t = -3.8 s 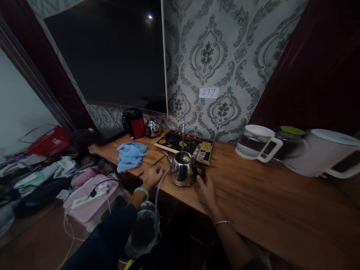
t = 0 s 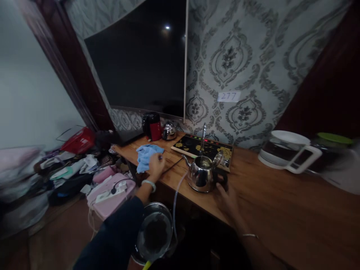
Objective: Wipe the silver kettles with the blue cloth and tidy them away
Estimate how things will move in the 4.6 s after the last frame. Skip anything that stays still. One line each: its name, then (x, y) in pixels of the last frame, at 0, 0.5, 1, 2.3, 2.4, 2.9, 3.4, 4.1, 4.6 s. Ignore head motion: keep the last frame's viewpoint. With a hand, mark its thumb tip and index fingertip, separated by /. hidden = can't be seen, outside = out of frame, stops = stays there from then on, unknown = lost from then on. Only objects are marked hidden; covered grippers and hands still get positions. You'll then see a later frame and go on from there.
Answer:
blue cloth: (147, 156) (150, 151) hidden (198, 180) (200, 177) (172, 164) (155, 151) (153, 154) (153, 154)
silver kettle with black handle: hidden (202, 173) (201, 172) (203, 163) (202, 162) (201, 173) stops
left hand: (163, 159)/(164, 158) (151, 158)/(152, 153) unknown

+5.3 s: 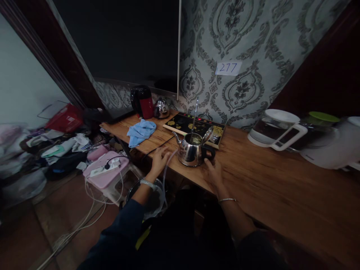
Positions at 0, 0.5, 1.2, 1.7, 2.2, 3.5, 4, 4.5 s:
blue cloth: (141, 131) (140, 128) (139, 135) (186, 163) (196, 167) hidden (137, 130) (137, 130)
left hand: (168, 153)/(168, 149) (142, 133)/(140, 131) (131, 138)/(129, 138) (183, 166)/(177, 158) (200, 181)/(205, 173) unknown
right hand: (205, 157)/(204, 152) (200, 165)/(201, 158) (203, 158)/(203, 152) (204, 157)/(203, 152) (208, 156)/(203, 153) (203, 157)/(201, 153) stops

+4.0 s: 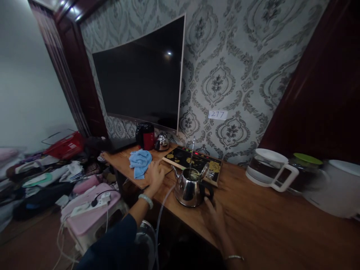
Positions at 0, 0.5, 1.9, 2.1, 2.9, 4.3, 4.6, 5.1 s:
clear plastic hose: (160, 214) (160, 214) (160, 214) (160, 214) (160, 214) (157, 244) (171, 194) (163, 207)
left hand: (161, 166)/(162, 158) (149, 172)/(152, 172) (161, 169)/(164, 167) (162, 172)/(165, 171) (172, 171)/(173, 170) (173, 174)/(173, 181) (173, 187)/(173, 194) (184, 194)/(184, 198)

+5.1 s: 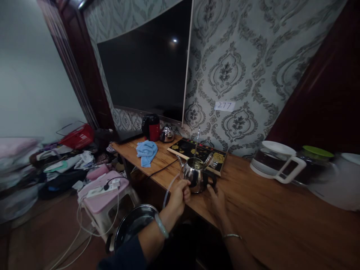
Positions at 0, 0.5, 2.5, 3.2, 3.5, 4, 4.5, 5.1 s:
blue cloth: (147, 151) (147, 151) (148, 148) (156, 154) stops
left hand: (187, 181)/(187, 185) (181, 193)/(180, 193) (152, 155)/(152, 154) (157, 161)/(157, 158) stops

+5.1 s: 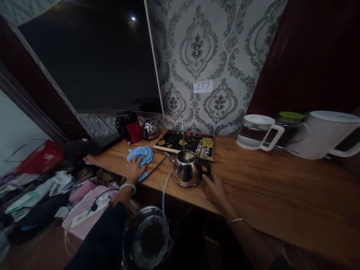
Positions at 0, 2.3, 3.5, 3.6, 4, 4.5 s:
silver kettle with black handle: (186, 169) (187, 173) (197, 175) (201, 177) (216, 181) (218, 181)
left hand: (144, 164)/(143, 159) (170, 131)/(175, 128) (195, 181)/(184, 163) (198, 183)/(189, 164) (208, 184)/(202, 163) (206, 181)/(207, 162)
right hand: (202, 174)/(200, 169) (203, 178)/(201, 171) (209, 183)/(209, 185) (212, 185)/(213, 188) (223, 195)/(219, 194) (214, 200)/(212, 191)

